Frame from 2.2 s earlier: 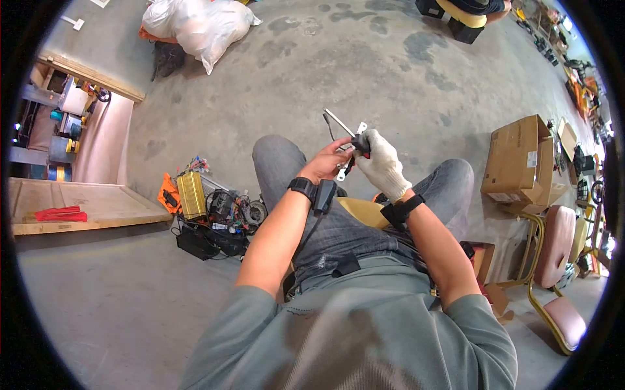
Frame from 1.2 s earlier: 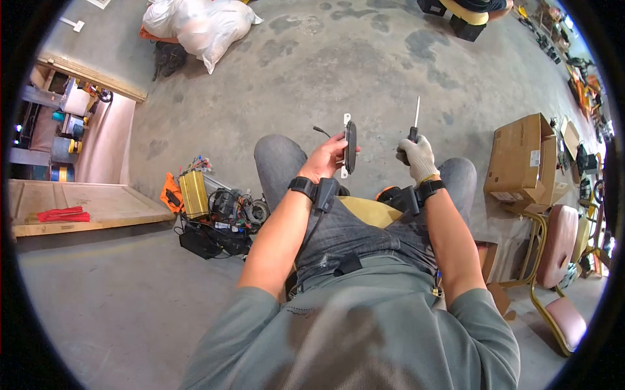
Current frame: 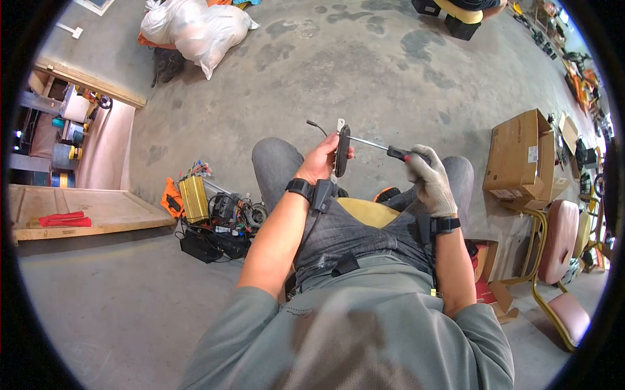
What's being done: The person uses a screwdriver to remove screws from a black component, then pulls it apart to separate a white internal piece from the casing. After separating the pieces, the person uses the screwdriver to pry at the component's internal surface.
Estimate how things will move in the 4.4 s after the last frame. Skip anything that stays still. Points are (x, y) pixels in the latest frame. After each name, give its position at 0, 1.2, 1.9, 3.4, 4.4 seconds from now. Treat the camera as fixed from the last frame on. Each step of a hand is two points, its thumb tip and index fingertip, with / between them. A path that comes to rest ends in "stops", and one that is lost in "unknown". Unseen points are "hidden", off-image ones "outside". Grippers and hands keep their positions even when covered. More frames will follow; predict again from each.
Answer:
left hand: (335, 135)/(347, 135) (343, 144)/(349, 137) stops

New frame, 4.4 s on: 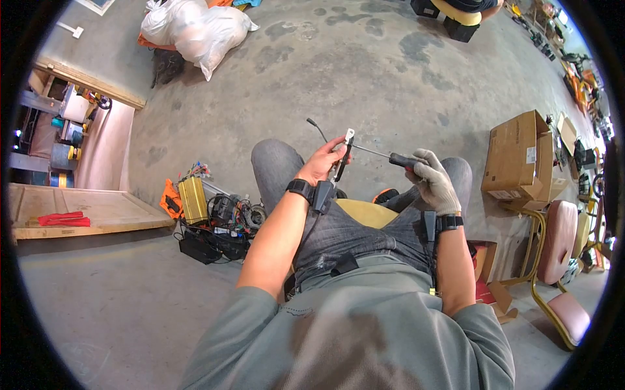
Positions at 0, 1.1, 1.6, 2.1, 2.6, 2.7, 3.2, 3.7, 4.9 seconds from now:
screwdriver with black and red handle: (391, 157) (394, 156) (393, 160) (392, 161) (399, 153) (400, 151) (398, 150) (395, 151) (371, 156)
black oval casing cover: (344, 160) (337, 151) (337, 152) (339, 153) (338, 151) (337, 150) (337, 151) (342, 154) (366, 155)
white internal display piece with cable: (341, 156) (330, 149) (330, 150) (332, 150) (330, 149) (330, 148) (329, 148) (334, 150) (360, 157)
left hand: (345, 147)/(349, 138) (336, 137)/(343, 136) (341, 147)/(342, 134) (343, 149)/(346, 136) (341, 147)/(344, 134) (340, 146)/(344, 135) (330, 131)/(343, 138) (330, 130)/(350, 142) (362, 159)/(358, 142)
right hand: (422, 156)/(415, 153) (420, 162)/(419, 155) (418, 163)/(417, 157) (417, 163)/(416, 158) (425, 157)/(419, 155) (426, 157)/(419, 155) (423, 156)/(418, 154) (419, 159)/(415, 153) (361, 170)/(364, 168)

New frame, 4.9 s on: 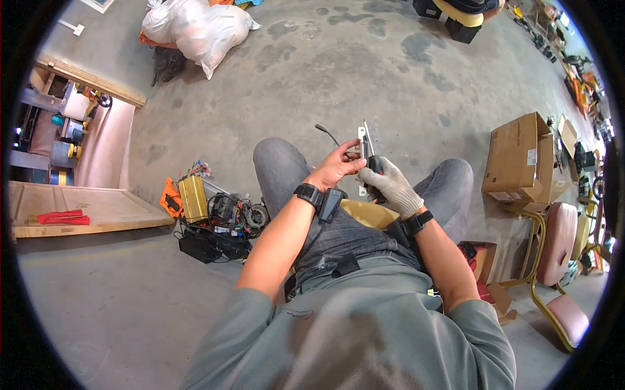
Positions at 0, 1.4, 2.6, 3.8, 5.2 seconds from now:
screwdriver with black and red handle: (373, 157) (401, 153) (392, 160) (399, 162) (397, 163)
black oval casing cover: (368, 156) (383, 156) (386, 160) (387, 169) (387, 169)
white internal display piece with cable: (362, 158) (344, 150) (369, 168) stops
left hand: (364, 159)/(360, 142) (349, 149)/(354, 145) (372, 180)/(376, 166) (369, 179)/(375, 169) (368, 190)/(377, 163)
right hand: (363, 170)/(366, 169) (385, 162)/(383, 158) (379, 163)/(382, 163) (387, 159)/(384, 163) (386, 161)/(384, 164)

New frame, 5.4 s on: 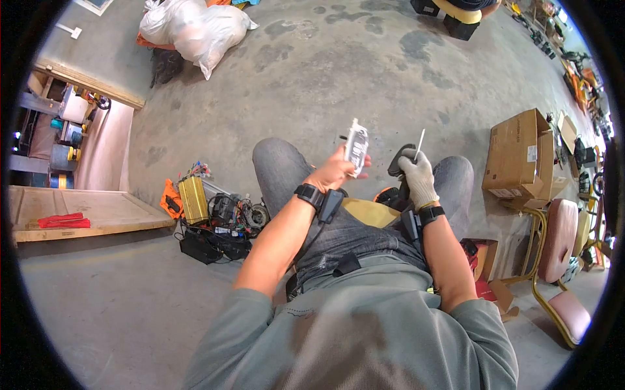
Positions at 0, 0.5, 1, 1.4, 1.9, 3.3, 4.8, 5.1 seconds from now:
screwdriver with black and red handle: (415, 161) (399, 165) (386, 167) (383, 169) (398, 162) (398, 162) (405, 162) (403, 157)
black oval casing cover: (400, 159) (380, 151) (365, 156) (363, 156) (370, 170) (375, 167) (346, 156) (350, 154)
white internal display piece with cable: (356, 148) (356, 151) (357, 146) (357, 147) (369, 164) (374, 165) (339, 151) (345, 151)
left hand: (357, 170)/(363, 146) (352, 143)/(360, 144) (364, 150)/(364, 146) (364, 152)/(366, 146) (370, 164)/(377, 164) (371, 169)/(371, 161) (347, 148)/(352, 143) (353, 150)/(357, 145)
right hand: (401, 159)/(402, 153) (390, 159)/(387, 150) (372, 164)/(371, 160) (370, 165)/(373, 169) (389, 153)/(385, 153) (384, 159)/(382, 157) (405, 164)/(403, 166) (404, 157)/(404, 157)

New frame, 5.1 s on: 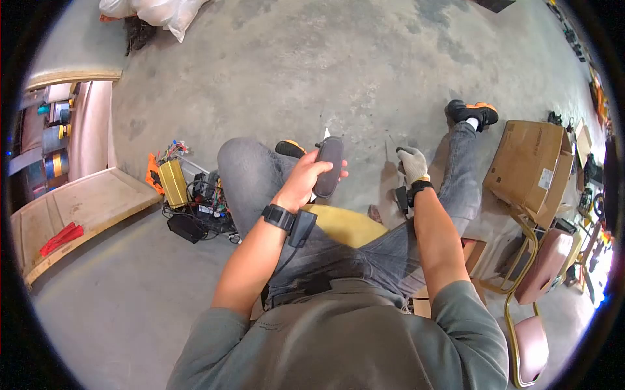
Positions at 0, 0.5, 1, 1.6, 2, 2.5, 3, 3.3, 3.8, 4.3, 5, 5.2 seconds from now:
screwdriver with black and red handle: (399, 150) (396, 142) (397, 141) (379, 193) (379, 202) (379, 205) (381, 205) (380, 209) (382, 207) (388, 202) (377, 195) (374, 196)
white internal display piece with cable: (321, 162) (321, 162) (318, 159) (319, 165) (320, 170) (319, 167) (323, 169) (328, 166) (330, 170) (333, 172) (324, 165) (325, 164)
left hand: (331, 164)/(338, 152) (331, 170)/(339, 156) (329, 160)/(328, 137) (332, 165)/(340, 155) (332, 170)/(340, 165) (335, 169)/(338, 167) (337, 174)/(339, 172) (336, 175)/(338, 174) (338, 177)/(339, 179) (336, 178)/(341, 158) (333, 179)/(335, 145) (334, 181)/(336, 145)
right hand: (401, 152)/(400, 149) (395, 143)/(395, 141) (400, 143)/(401, 141) (404, 206)/(400, 191) (404, 216)/(400, 199) (404, 220)/(399, 205) (404, 221)/(401, 206) (403, 226)/(403, 209) (411, 223)/(417, 203) (415, 221)/(420, 204) (403, 221)/(411, 200) (400, 220)/(409, 199)

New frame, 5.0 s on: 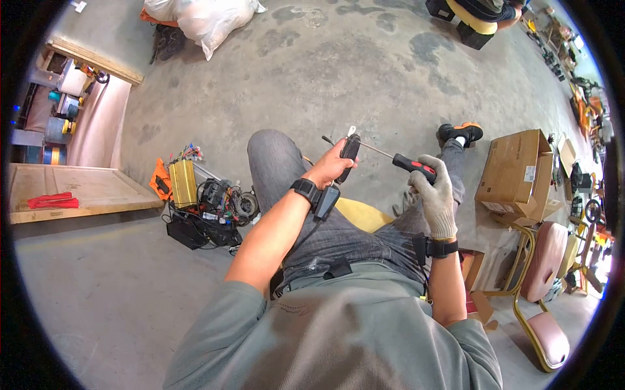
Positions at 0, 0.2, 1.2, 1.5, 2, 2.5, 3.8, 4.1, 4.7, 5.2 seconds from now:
left hand: (352, 163)/(353, 139) (353, 165)/(354, 139) (349, 167)/(352, 135) (345, 168)/(347, 136) (345, 170)/(348, 136) (345, 171)/(347, 137) (344, 172)/(348, 138) (344, 173)/(348, 139) (344, 173)/(348, 140) (346, 168)/(345, 137)
right hand: (417, 175)/(421, 162) (415, 175)/(419, 161) (418, 167)/(420, 159) (413, 169)/(414, 160) (412, 170)/(412, 161) (412, 168)/(411, 160) (412, 169)/(411, 161) (412, 168)/(409, 163) (411, 171)/(407, 169) (408, 171)/(403, 168)

